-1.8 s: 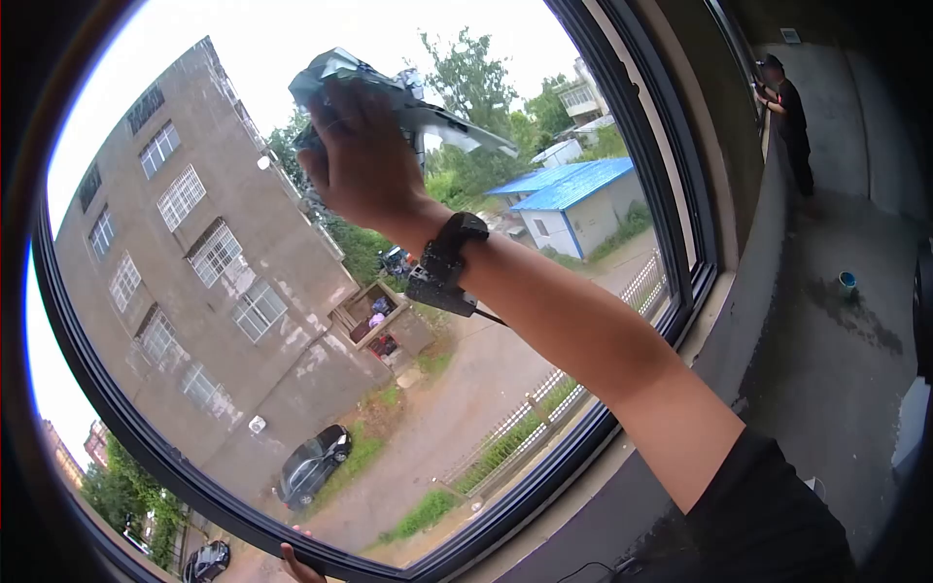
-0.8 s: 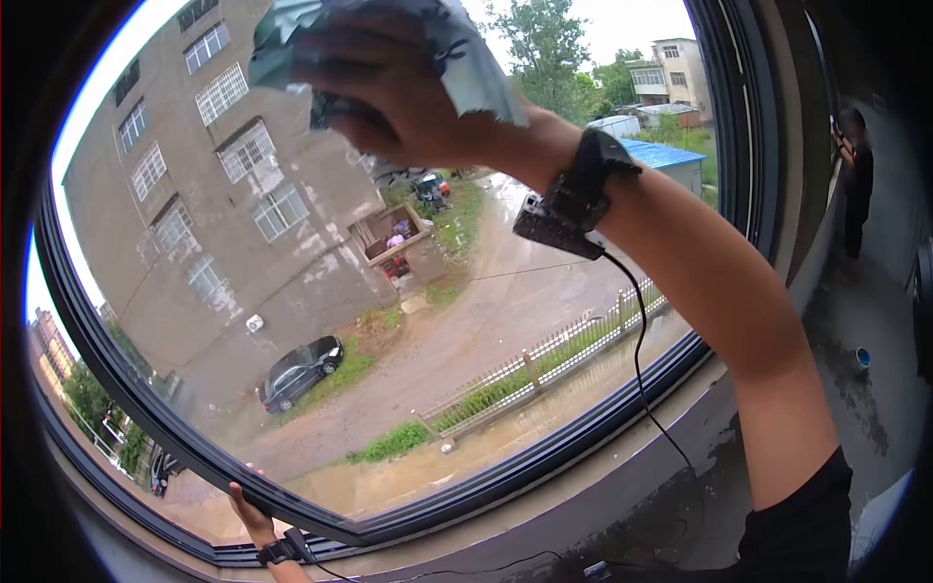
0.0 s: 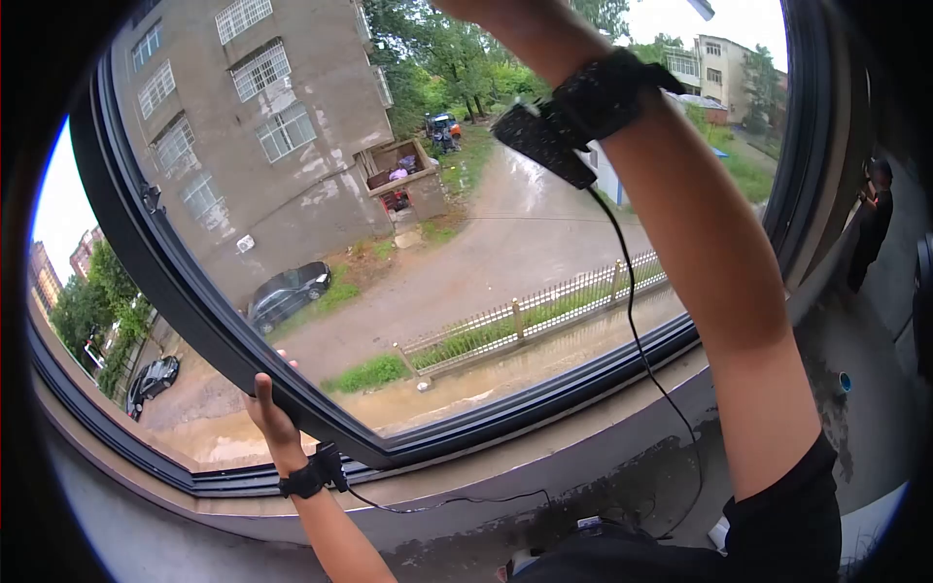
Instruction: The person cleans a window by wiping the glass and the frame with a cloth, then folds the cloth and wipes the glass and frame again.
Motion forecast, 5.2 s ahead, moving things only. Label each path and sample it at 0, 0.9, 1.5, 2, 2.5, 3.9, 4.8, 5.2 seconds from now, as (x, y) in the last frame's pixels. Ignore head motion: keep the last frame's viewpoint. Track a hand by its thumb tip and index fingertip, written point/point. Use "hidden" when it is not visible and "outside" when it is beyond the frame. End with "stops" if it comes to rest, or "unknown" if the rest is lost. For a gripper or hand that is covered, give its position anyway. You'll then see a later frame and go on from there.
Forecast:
light blue patterned cloth: hidden outside (786, 121) (401, 240) (399, 316) (735, 223) (517, 377) (749, 255)
black-framed glass window sash: (437, 189) (494, 138) (493, 157) (443, 204) (492, 194) (478, 219) (459, 247) (534, 231)
left hand: (257, 373)/(262, 353) (244, 384)/(253, 362) (227, 390)/(241, 369) (262, 369)/(265, 349) (250, 372)/(258, 351) (234, 392)/(250, 364) (254, 382)/(266, 348) (216, 391)/(240, 365)
right hand: outside (595, 37)/outside (763, 110)/(773, 94) (359, 322)/(341, 256) (403, 367)/(359, 337) (721, 224)/(736, 199) (497, 396)/(488, 387) (737, 263)/(747, 245)

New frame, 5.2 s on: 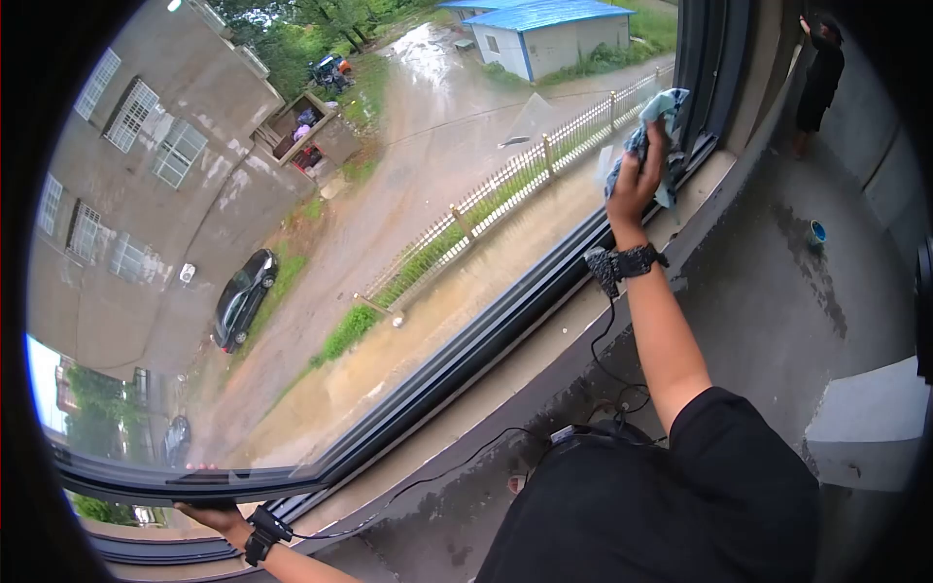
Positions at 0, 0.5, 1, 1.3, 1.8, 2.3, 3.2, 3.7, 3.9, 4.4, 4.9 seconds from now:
light blue patterned cloth: (653, 134) (663, 150) (466, 315) (351, 416) (339, 457) (321, 519) (346, 543) outside outside outside outside
black-framed glass window sash: (350, 197) (337, 245) (272, 348) (265, 356) (262, 324) (267, 314) stops
left hand: (173, 504)/(178, 468) (172, 510)/(173, 472) (174, 501)/(177, 459) (179, 492)/(185, 451) (182, 486)/(179, 448) (281, 534)/(268, 499) (310, 527)/(307, 514) outside outside outside outside
right hand: (634, 150)/(647, 118) (661, 147)/(670, 131) (443, 332)/(458, 295) (337, 435)/(332, 412) (341, 475)/(317, 475) (315, 510)/(292, 471) (388, 555)/(364, 522) (429, 533)/(414, 528) (450, 539)/(431, 532) (390, 577)/(338, 568) (362, 575)/(323, 546)

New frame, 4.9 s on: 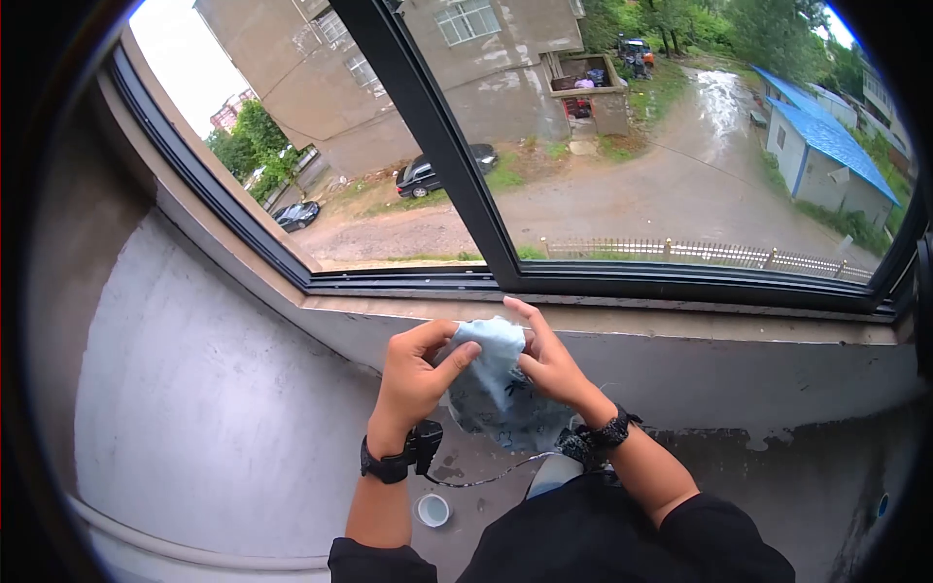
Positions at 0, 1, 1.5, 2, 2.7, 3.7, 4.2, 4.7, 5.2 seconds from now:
light blue patterned cloth: (496, 379) (602, 370) (622, 356) (632, 359) (716, 349) (705, 347) (733, 340) (702, 346) (691, 303)
left hand: (473, 346)/(472, 337) (569, 347)/(566, 330) (613, 339)/(607, 329) (611, 319)/(599, 311) (698, 338)/(680, 286) (624, 381)/(627, 355) (684, 331)/(679, 339) (673, 347)/(669, 343) (631, 298)/(629, 290)
right hand: (511, 352)/(507, 302) (599, 363)/(593, 309) (640, 338)/(656, 280) (642, 349)/(666, 278) (732, 338)/(737, 319) (739, 315)/(725, 291) (756, 309)/(756, 285) (717, 308)/(700, 290) (731, 315)/(723, 299)

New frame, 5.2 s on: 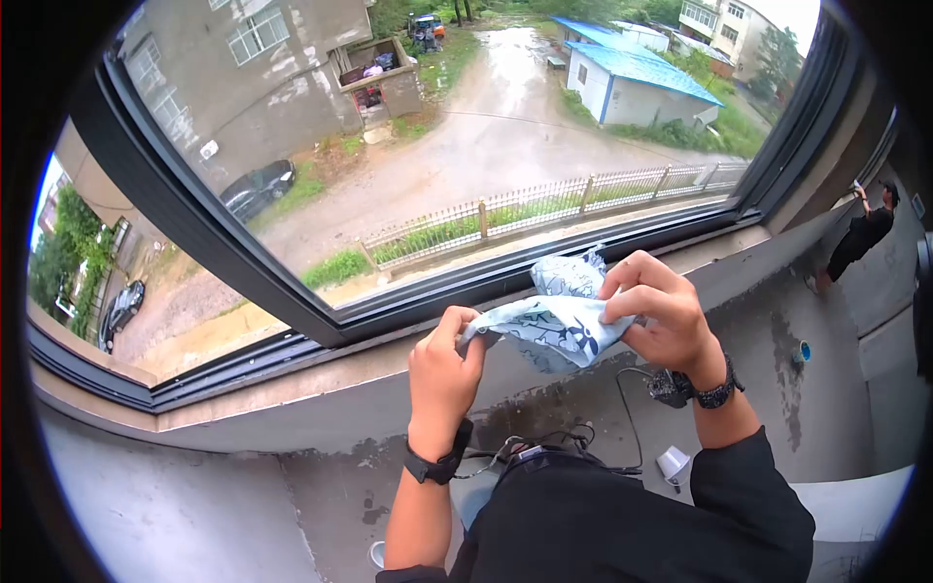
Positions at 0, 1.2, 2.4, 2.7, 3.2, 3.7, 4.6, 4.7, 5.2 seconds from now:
light blue patterned cloth: (561, 318) (553, 411) (210, 383) (212, 379) (239, 384) (239, 382) (231, 383) (215, 377) (257, 370)
left hand: (481, 327)/(475, 318) (520, 374)/(578, 285) (165, 344)/(167, 333) (187, 363)/(188, 356) (236, 421)/(234, 411) (220, 363)/(218, 358) (225, 395)/(218, 387) (207, 389)/(203, 387) (254, 452)/(249, 424)
right hand: (618, 320)/(610, 313) (537, 373)/(511, 341) (204, 312)/(201, 303) (227, 346)/(217, 340) (268, 419)/(263, 407) (250, 343)/(247, 333) (249, 376)/(238, 363) (233, 370)/(218, 356) (288, 391)/(268, 356)

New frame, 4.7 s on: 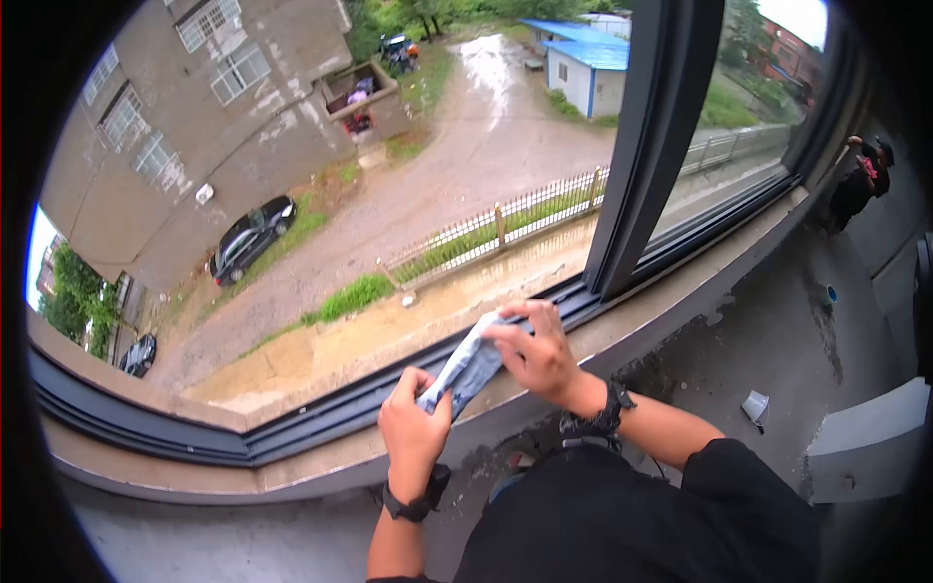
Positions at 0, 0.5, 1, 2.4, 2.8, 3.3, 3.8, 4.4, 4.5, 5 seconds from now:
light blue patterned cloth: (466, 367) (647, 300) (751, 147) hidden hidden (681, 205) (723, 137) (796, 159) (790, 168) (786, 49)
black-framed glass window sash: (714, 124) (714, 124) (681, 24) outside outside (737, 54) (747, 66) (712, 51) (714, 42) (724, 29)
left hand: (440, 392)/(428, 393) (656, 402)/(657, 365) (635, 150)/(581, 123) (620, 167)/(568, 150) (658, 162)/(603, 140) (669, 148)/(619, 128) (651, 155)/(602, 137) (531, 192)/(490, 175) (538, 188)/(500, 171) (615, 167)/(573, 159)
right hand: (504, 347)/(489, 329) (671, 319)/(643, 287) (759, 149)/(750, 130) unknown

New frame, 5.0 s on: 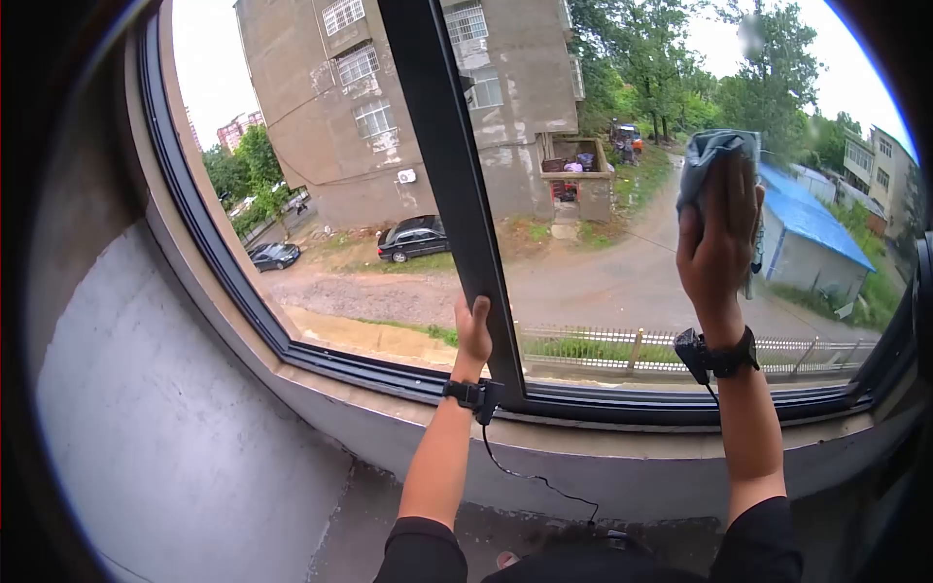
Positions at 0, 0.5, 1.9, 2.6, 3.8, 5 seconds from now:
light blue patterned cloth: (720, 182) (771, 100) hidden (443, 374) (564, 285) (570, 366)
black-framed glass window sash: (656, 175) (718, 124) (731, 99) (674, 154) stops
left hand: (478, 298)/(491, 288) (460, 299)/(478, 290) (428, 292)/(446, 286) (415, 426)/(441, 374) (537, 285)/(553, 283) (593, 362)/(576, 377)
right hand: (695, 202)/(712, 159) (758, 133)/(753, 79) unknown

